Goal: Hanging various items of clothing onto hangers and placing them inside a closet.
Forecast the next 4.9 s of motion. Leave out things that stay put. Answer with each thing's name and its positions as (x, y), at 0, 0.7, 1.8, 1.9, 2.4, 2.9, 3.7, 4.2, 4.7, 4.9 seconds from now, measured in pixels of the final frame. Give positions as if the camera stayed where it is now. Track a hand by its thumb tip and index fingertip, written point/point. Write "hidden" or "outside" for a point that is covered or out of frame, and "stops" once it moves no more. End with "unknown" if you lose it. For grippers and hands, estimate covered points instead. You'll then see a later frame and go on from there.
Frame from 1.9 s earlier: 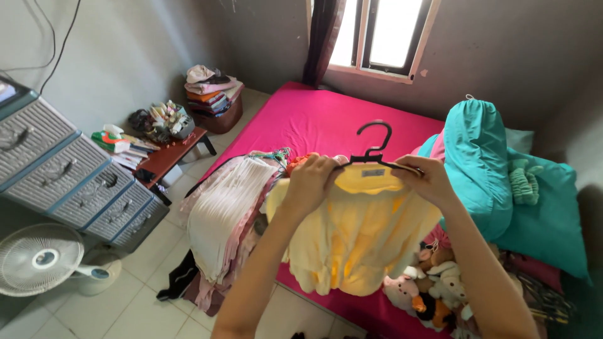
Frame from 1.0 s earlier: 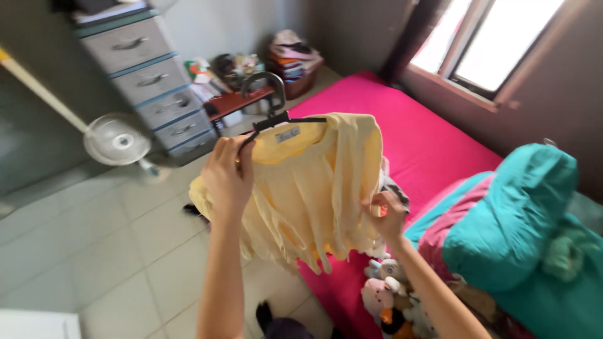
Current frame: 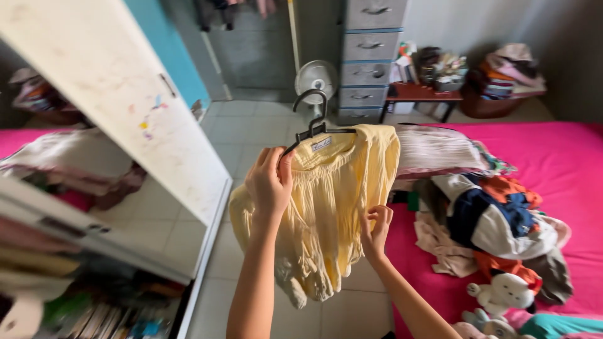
pale yellow blouse on a black hanger: (320, 209) (201, 239) (49, 335) outside outside outside outside outside outside outside
left hand: (289, 152)/(288, 152) (120, 222)/(113, 222) outside outside outside outside outside outside outside outside
right hand: (367, 215)/(369, 213) (238, 229)/(250, 223) (106, 310)/(109, 304) (84, 322)/(77, 309) (47, 242)/(32, 234) outside outside unknown

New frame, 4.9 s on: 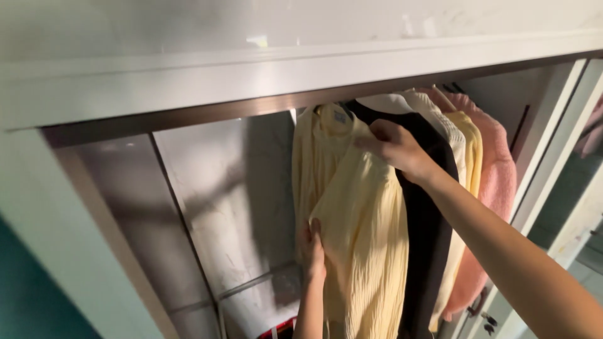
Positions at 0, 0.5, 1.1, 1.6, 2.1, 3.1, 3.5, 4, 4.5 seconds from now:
pale yellow blouse on a black hanger: (353, 226) (359, 213) (360, 220) (361, 234) (351, 222) (356, 249) (370, 255) (362, 254) (369, 252)
left hand: (314, 222)/(319, 221) (322, 238)/(315, 225) (329, 299)/(313, 292) outside outside outside outside outside outside
right hand: (358, 144)/(372, 147) (406, 245)/(418, 233) (418, 326)/(421, 329) outside outside outside outside outside outside

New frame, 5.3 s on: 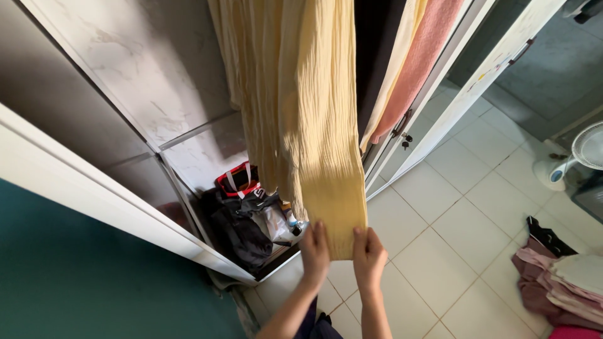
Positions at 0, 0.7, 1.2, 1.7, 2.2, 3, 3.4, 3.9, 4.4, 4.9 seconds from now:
left hand: (320, 224)/(326, 234) (306, 217)/(308, 205) (325, 219)/(326, 216) (335, 238)/(330, 220) (335, 236)/(332, 221) (324, 237)/(329, 230) (309, 226)/(321, 234) (309, 222)/(312, 233) (308, 224)/(320, 219) (298, 220)/(306, 215)
right hand: (358, 229)/(360, 248) (371, 232)/(369, 246) (362, 235)/(366, 225) (354, 241)/(357, 232) (360, 241)/(365, 231) (364, 241)/(364, 230) (363, 234)/(358, 247) (375, 231)/(368, 240) (369, 233)/(365, 232) (382, 225)/(374, 223)

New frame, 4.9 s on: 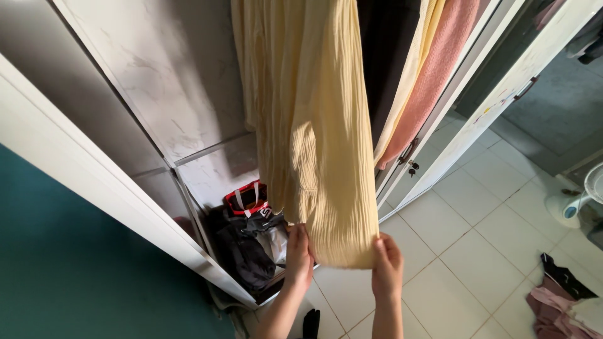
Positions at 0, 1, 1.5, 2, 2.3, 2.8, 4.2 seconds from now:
pale yellow blouse on a black hanger: (306, 113) (310, 114) (312, 116) (312, 115) (311, 117) (311, 119) (322, 120)
left hand: (302, 230)/(309, 226) (324, 222)/(336, 216) (333, 205)/(343, 206) (326, 197)/(333, 196) (311, 192)/(317, 195) (325, 190)/(330, 188) (346, 173)/(347, 172)
right hand: (384, 239)/(377, 237) (395, 229)/(392, 223) (405, 209)/(403, 206) (399, 191)/(399, 189) (416, 185)/(414, 192) (402, 187)/(399, 192) (402, 158)/(401, 172)

